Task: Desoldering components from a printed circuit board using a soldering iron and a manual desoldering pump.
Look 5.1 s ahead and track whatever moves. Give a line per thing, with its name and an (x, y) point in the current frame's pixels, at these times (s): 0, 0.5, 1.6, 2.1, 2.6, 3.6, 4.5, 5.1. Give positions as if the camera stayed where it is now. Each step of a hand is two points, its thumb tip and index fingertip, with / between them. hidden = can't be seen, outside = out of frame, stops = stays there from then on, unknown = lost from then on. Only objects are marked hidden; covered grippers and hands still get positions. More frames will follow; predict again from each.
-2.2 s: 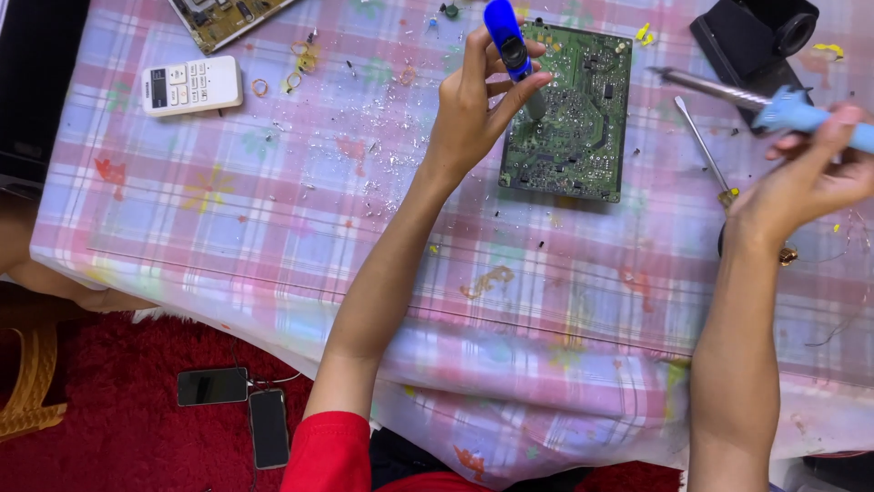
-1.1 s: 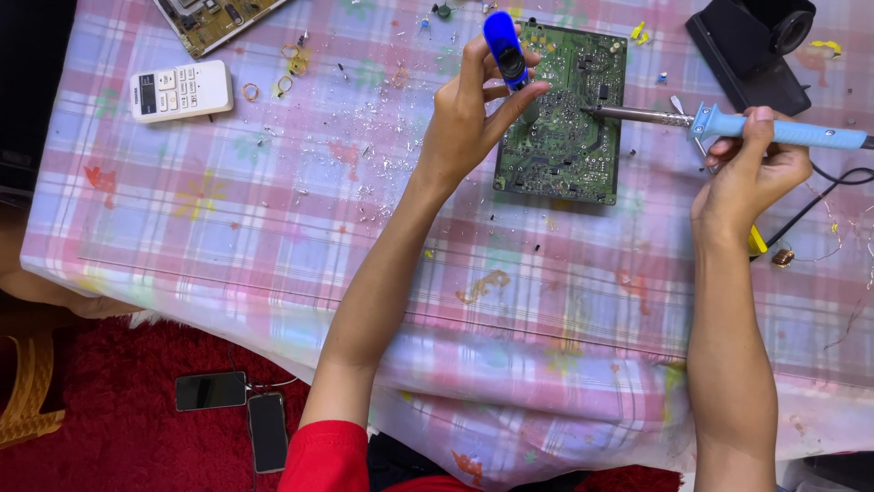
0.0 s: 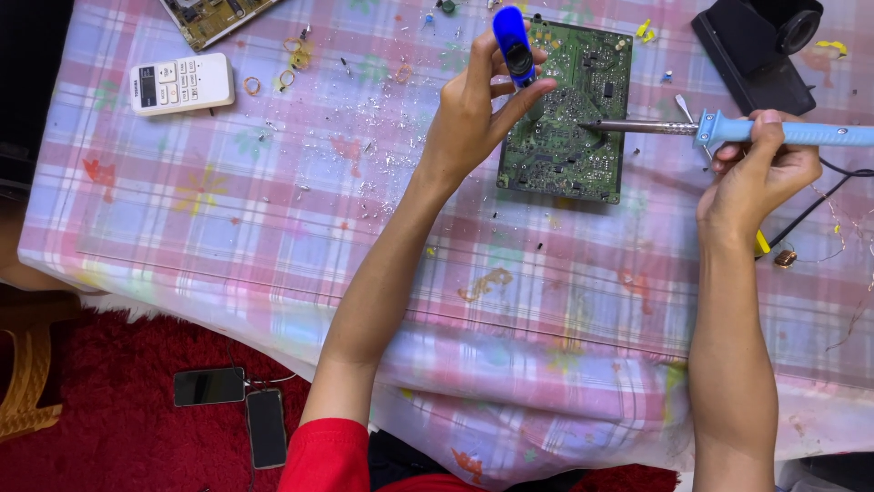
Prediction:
light blue soldering iron: (727, 130) (728, 128) (730, 98) (729, 117) (741, 122) (731, 129) (716, 136) (673, 156)
right hand: (770, 115)/(756, 127) (765, 110)/(757, 125) (763, 71)/(763, 84) (775, 92)/(767, 111) (791, 101)/(782, 121) (778, 106)/(768, 124) (754, 119)/(742, 136) (694, 144)/(696, 160)

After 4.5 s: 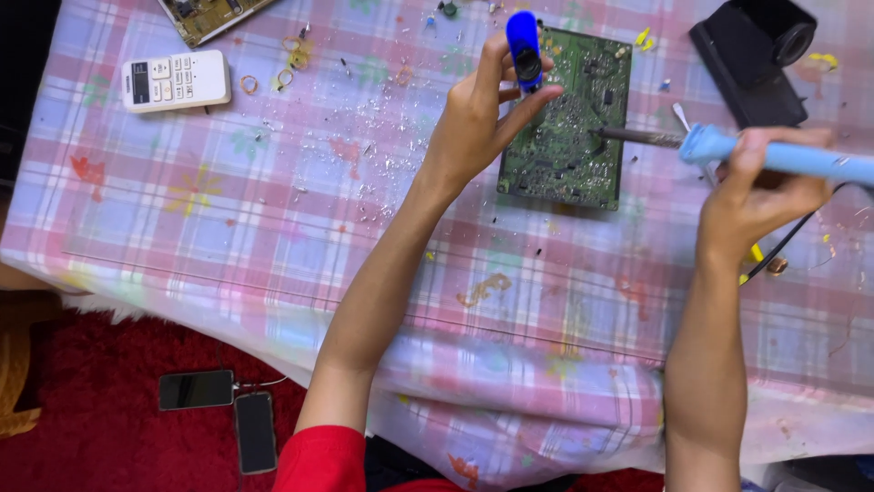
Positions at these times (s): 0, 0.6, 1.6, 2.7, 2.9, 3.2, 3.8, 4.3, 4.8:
light blue soldering iron: (718, 146) (677, 165) (723, 139) (735, 138) (729, 136) (729, 139) (746, 137) (728, 133) (725, 136)
right hand: (757, 131)/(743, 147) (698, 154)/(699, 170) (772, 122)/(761, 140) (782, 126)/(772, 136) (776, 123)/(763, 135) (778, 122)/(764, 138) (800, 122)/(785, 141) (777, 117)/(761, 135) (776, 120)/(761, 137)

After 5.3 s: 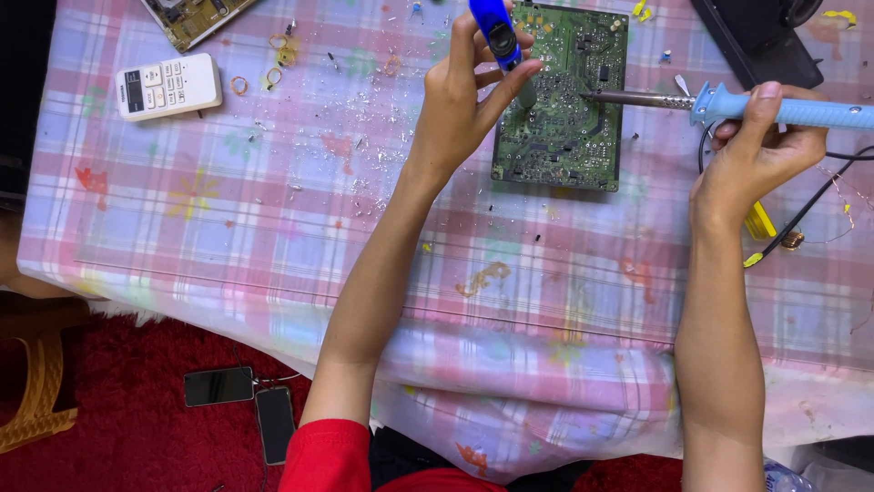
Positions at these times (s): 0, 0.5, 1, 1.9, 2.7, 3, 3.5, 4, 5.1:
light blue soldering iron: (724, 105) (722, 103) (723, 102) (687, 112) (702, 104) (702, 102) (703, 102) (707, 109) (680, 137)
right hand: (775, 84)/(762, 105) (767, 83)/(759, 99) (767, 80)/(766, 100) (731, 94)/(724, 113) (747, 83)/(733, 104) (746, 82)/(733, 102) (742, 79)/(734, 95) (749, 91)/(741, 111) (704, 129)/(698, 136)

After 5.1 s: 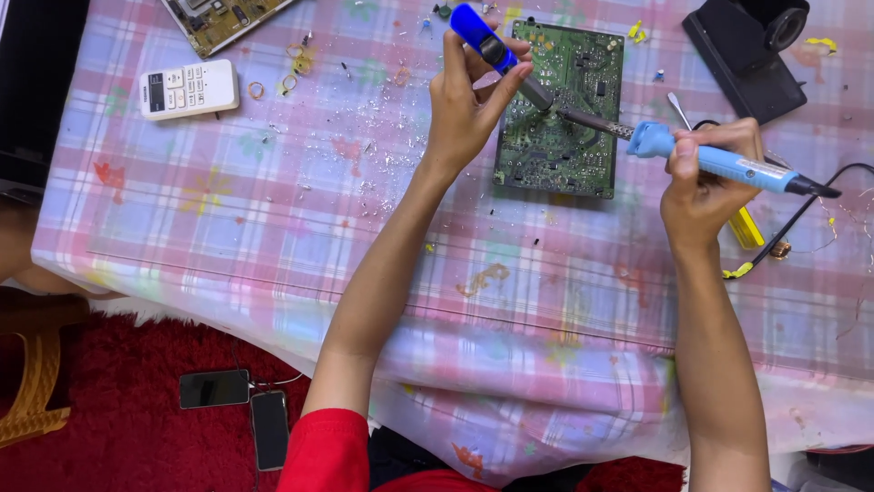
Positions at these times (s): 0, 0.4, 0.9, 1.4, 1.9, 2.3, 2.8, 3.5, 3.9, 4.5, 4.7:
light blue soldering iron: (669, 144) (675, 137) (679, 133) (725, 125) (720, 128) (695, 127) (693, 126) (690, 128) (691, 128) (695, 112) (695, 114)
blue desoldering pump: (498, 56) (498, 55) (501, 58) (611, 97) (510, 76) (505, 66) (505, 65) (502, 63) (503, 63) (494, 57) (489, 53)
left hand: (527, 69)/(495, 28) (528, 68)/(495, 29) (529, 71)/(499, 35) (616, 117)/(623, 71) (536, 63)/(521, 43) (533, 60)/(516, 37) (533, 59)/(515, 40) (532, 58)/(511, 36) (532, 58)/(511, 36) (525, 56)/(504, 31) (522, 55)/(498, 30)
right hand: (691, 135)/(687, 143) (703, 126)/(697, 137) (713, 121)/(709, 135) (780, 118)/(759, 130) (770, 112)/(754, 128) (739, 110)/(729, 127) (736, 110)/(726, 127) (732, 110)/(723, 128) (733, 108)/(723, 128) (730, 86)/(719, 105) (729, 92)/(718, 109)

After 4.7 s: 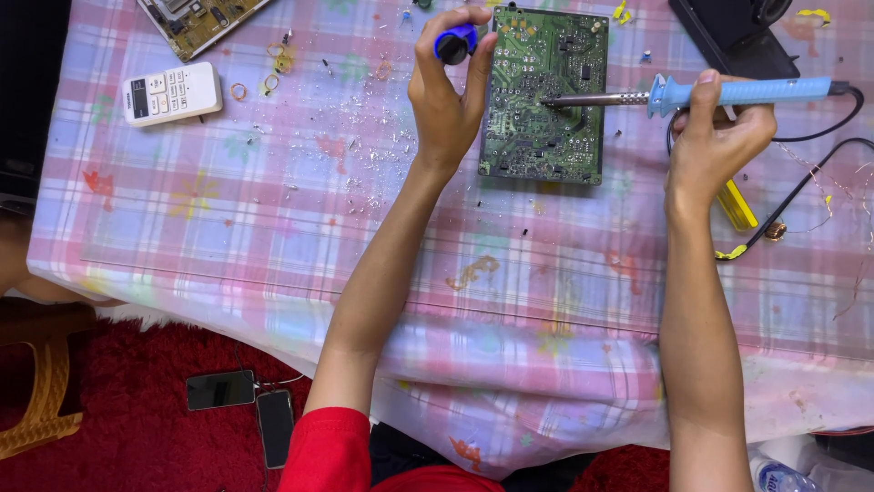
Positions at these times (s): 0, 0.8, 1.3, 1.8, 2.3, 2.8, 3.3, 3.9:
blue desoldering pump: (459, 42) (443, 29) (423, 32) (427, 59) (427, 42) (430, 41) (425, 49) (422, 68)
left hand: (492, 43)/(465, 18) (474, 36)/(446, 12) (429, 18)/(424, 7) (402, 32)/(440, 81) (416, 33)/(402, 47) (427, 36)/(404, 49) (409, 20)/(415, 3) (379, 29)/(432, 78)
right hand: (711, 71)/(701, 90) (716, 84)/(708, 105) (710, 80)/(704, 95) (706, 81)/(705, 93) (708, 81)/(708, 90) (709, 80)/(708, 90) (712, 83)/(710, 97) (728, 83)/(726, 99)

